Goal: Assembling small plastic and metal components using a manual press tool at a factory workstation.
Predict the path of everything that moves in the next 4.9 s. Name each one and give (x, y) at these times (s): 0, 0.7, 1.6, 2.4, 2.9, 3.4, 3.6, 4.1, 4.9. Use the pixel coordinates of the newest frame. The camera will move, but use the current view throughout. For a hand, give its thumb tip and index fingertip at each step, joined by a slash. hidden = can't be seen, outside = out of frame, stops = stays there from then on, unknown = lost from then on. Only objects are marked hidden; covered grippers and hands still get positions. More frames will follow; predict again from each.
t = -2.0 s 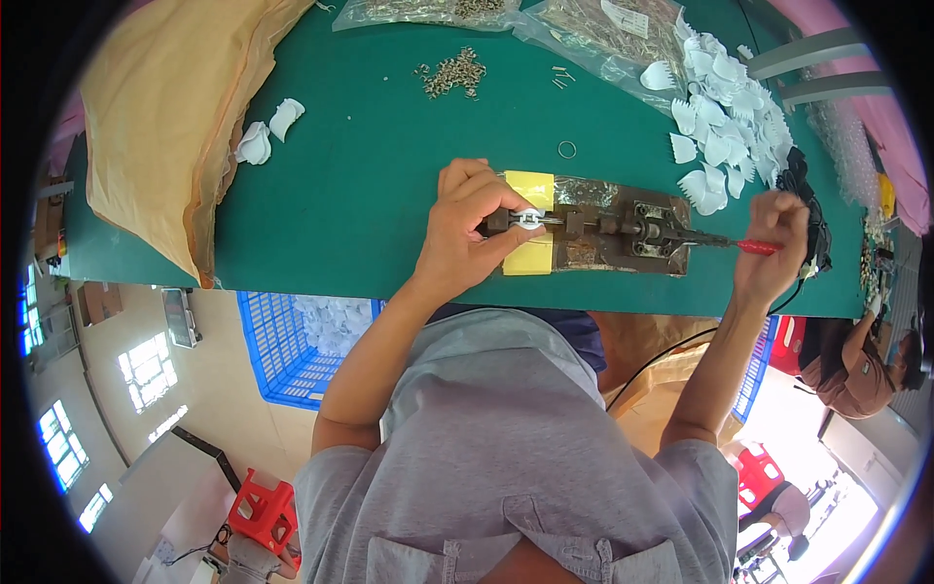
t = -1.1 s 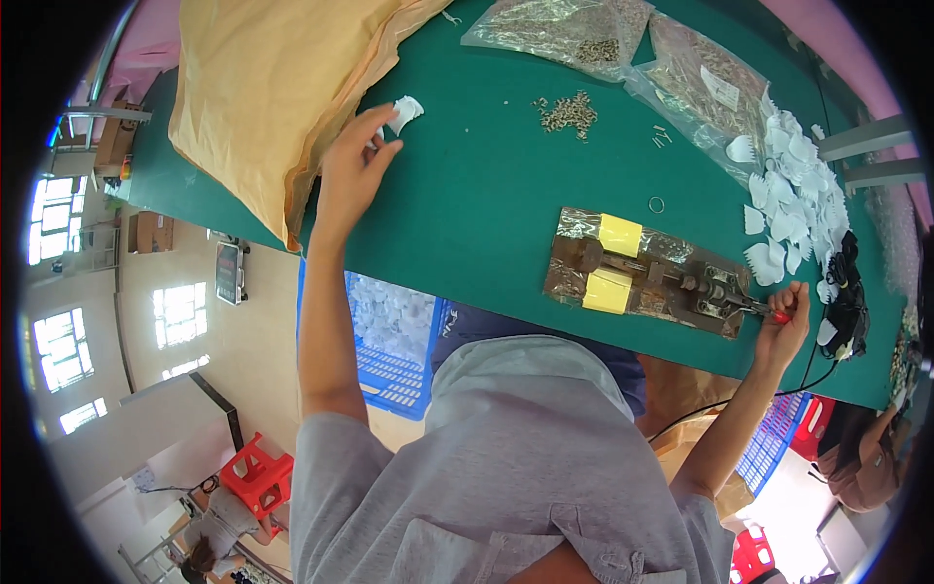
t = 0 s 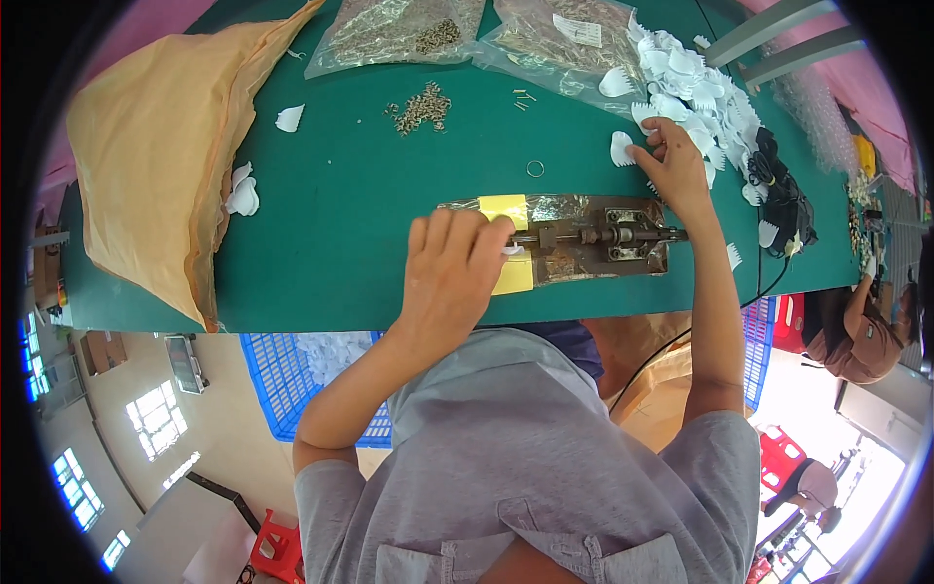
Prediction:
white plastic clip half: (622, 147) (524, 197) (500, 235) stops
small metal spring: hidden hidden hidden hidden hidden (454, 132) (486, 143) (511, 234) (520, 234)
left hand: (495, 261)/(504, 233) (494, 255)/(506, 239) (497, 257)/(488, 201) (504, 258)/(489, 211) (508, 258)/(496, 216) (510, 261)/(498, 217) (511, 260)/(498, 220) (509, 258)/(498, 229) (501, 256)/(497, 230)
right hand: (633, 153)/(642, 132) (542, 195)/(533, 171) (526, 238)/(518, 219) (531, 221)/(521, 190) (458, 130)/(460, 120) (461, 134)/(459, 127) (485, 143)/(489, 141) (523, 233)/(525, 230) (530, 236)/(528, 225)

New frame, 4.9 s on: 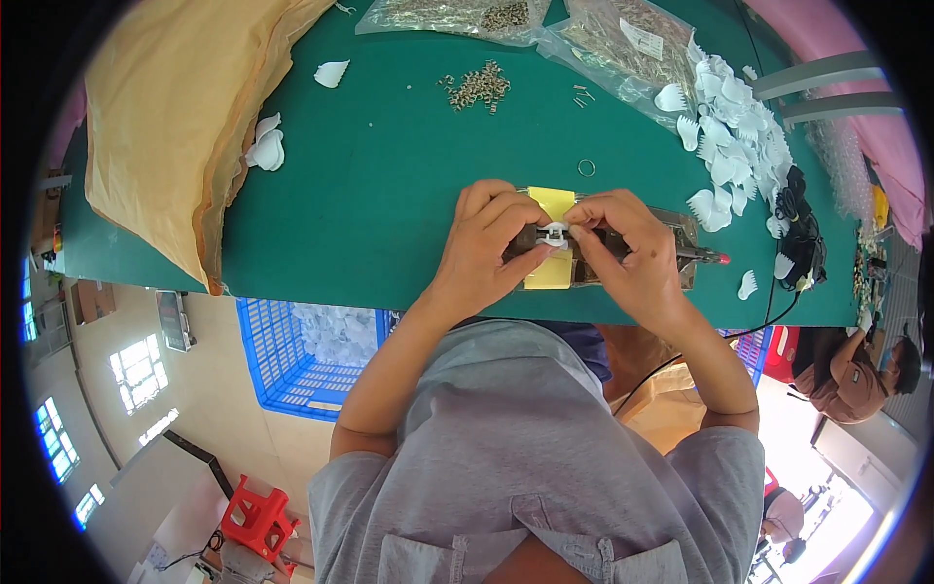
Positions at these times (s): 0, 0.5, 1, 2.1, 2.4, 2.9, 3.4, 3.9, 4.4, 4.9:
white plastic clip half: (555, 228) (568, 194) (553, 205) (553, 229) stops
small metal spring: (565, 231) (558, 192) (550, 154) (550, 154) (556, 159) (555, 170) (555, 231) (549, 233) hidden hidden
left hand: (538, 249)/(541, 223) (544, 246)/(538, 177) (545, 249)/(535, 166) (545, 249)/(537, 171) (546, 249)/(536, 170) (546, 248)/(542, 176) (550, 254)/(547, 192) stops
right hand: (576, 235)/(577, 224) (595, 197)/(595, 188) (579, 206)/(580, 201) (555, 150)/(559, 145) (565, 156)/(566, 150) (563, 171)/(567, 166) (573, 235)/(571, 229) (565, 237)/(570, 233) (585, 167)/(583, 157) (581, 123)/(589, 118)

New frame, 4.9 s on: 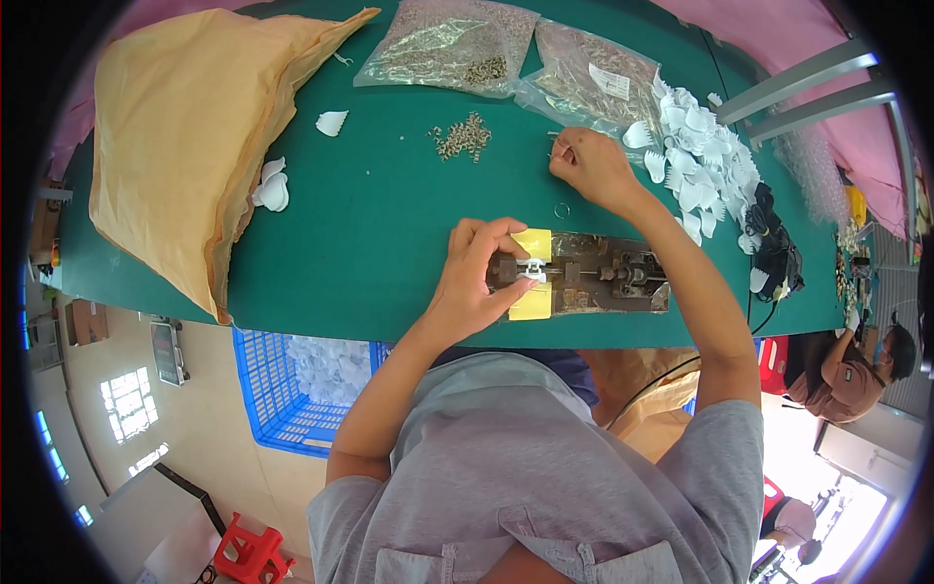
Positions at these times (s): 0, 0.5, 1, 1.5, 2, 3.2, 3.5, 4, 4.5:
red-handled press lever: (692, 277) (692, 277) (692, 277) (693, 277) (720, 281) (695, 277) stops
white plastic clip half: (331, 123) (331, 123) (331, 123) (331, 123) (331, 123) (367, 168) (485, 284) (516, 281) (542, 279)
white plastic clip half: (671, 230) (671, 230) (671, 230) (671, 230) (671, 230) (671, 230) (667, 231) (668, 231) (544, 232)
thin metal pin: (552, 158) (548, 264) hidden hidden hidden hidden hidden hidden hidden
left hand: (527, 282)/(520, 226) (525, 282)/(522, 227) (535, 287)/(529, 263) (540, 285)/(521, 266) (538, 283)/(532, 264) (359, 161)/(363, 151) (460, 302)/(481, 278) (518, 314)/(539, 297) (523, 277)/(537, 255)
right hand: (555, 165)/(563, 160) (562, 268)/(562, 261) (707, 257)/(709, 243) (706, 250)/(699, 269) (748, 254)/(724, 252) (694, 241)/(696, 234) (682, 240)/(669, 218) (675, 224)/(669, 216) (562, 213)/(558, 204)

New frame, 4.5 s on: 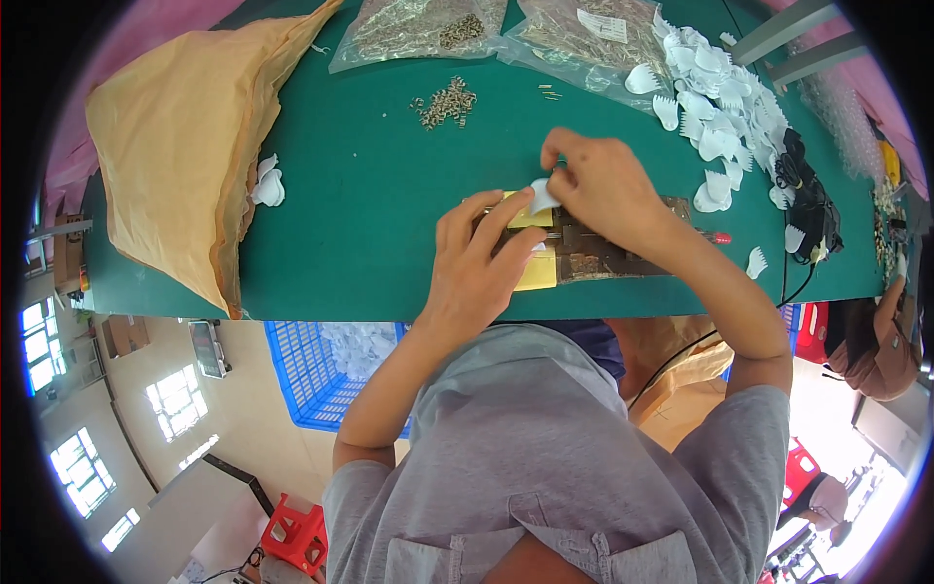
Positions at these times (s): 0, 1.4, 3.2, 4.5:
white plastic clip half: (541, 196) (524, 228) (526, 231) (531, 232)
left hand: (523, 246)/(532, 222) (525, 254)/(509, 179) (529, 257)/(512, 186) (532, 256)/(518, 191)
right hand: (561, 173)/(557, 163) (545, 216)/(538, 213) (552, 250)/(553, 240) (511, 132)/(517, 135)

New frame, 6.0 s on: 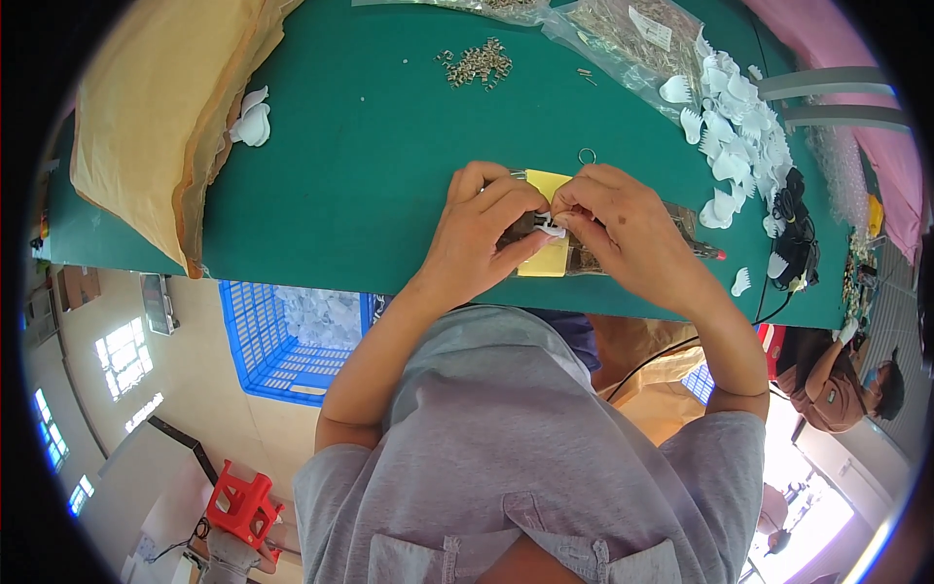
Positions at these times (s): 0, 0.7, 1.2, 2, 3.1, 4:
red-handled press lever: (719, 254) (719, 254) (731, 255) (747, 257) (727, 255) hidden
white plastic clip half: (690, 126) (690, 126) (690, 126) (690, 126) (690, 126) (596, 136)
left hand: (544, 243)/(540, 210) (536, 240)/(542, 211) (539, 238)/(538, 214) (546, 236)/(539, 215) (238, 132)/(243, 113) (541, 267)/(546, 252)
right hand: (566, 217)/(565, 211) (561, 228)/(565, 220) (651, 204)/(657, 186) (797, 225)/(774, 223) (746, 208)/(731, 210) (623, 143)/(617, 127)

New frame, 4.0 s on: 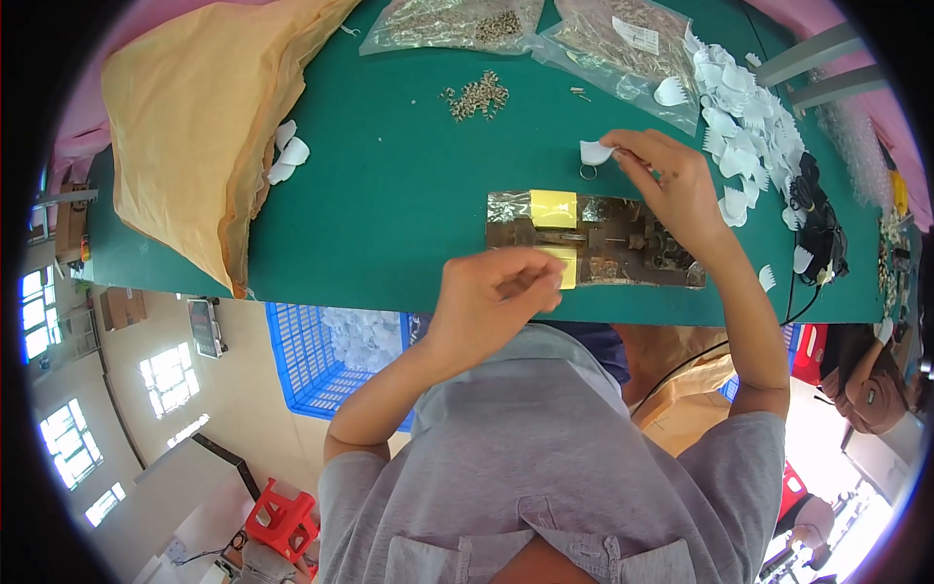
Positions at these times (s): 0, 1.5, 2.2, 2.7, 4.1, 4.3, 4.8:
white plastic clip half: (594, 152) (550, 231) stops
left hand: (552, 281)/(557, 266) (536, 253)/(531, 192) (546, 253)/(543, 201) (549, 252)/(545, 206) (556, 254)/(552, 227) stops
right hand: (622, 155)/(614, 140) (570, 236)/(562, 226) (573, 238)/(561, 223) (579, 221)/(566, 190) (569, 237)/(566, 231) (568, 241)/(567, 235) (563, 238)/(564, 214)

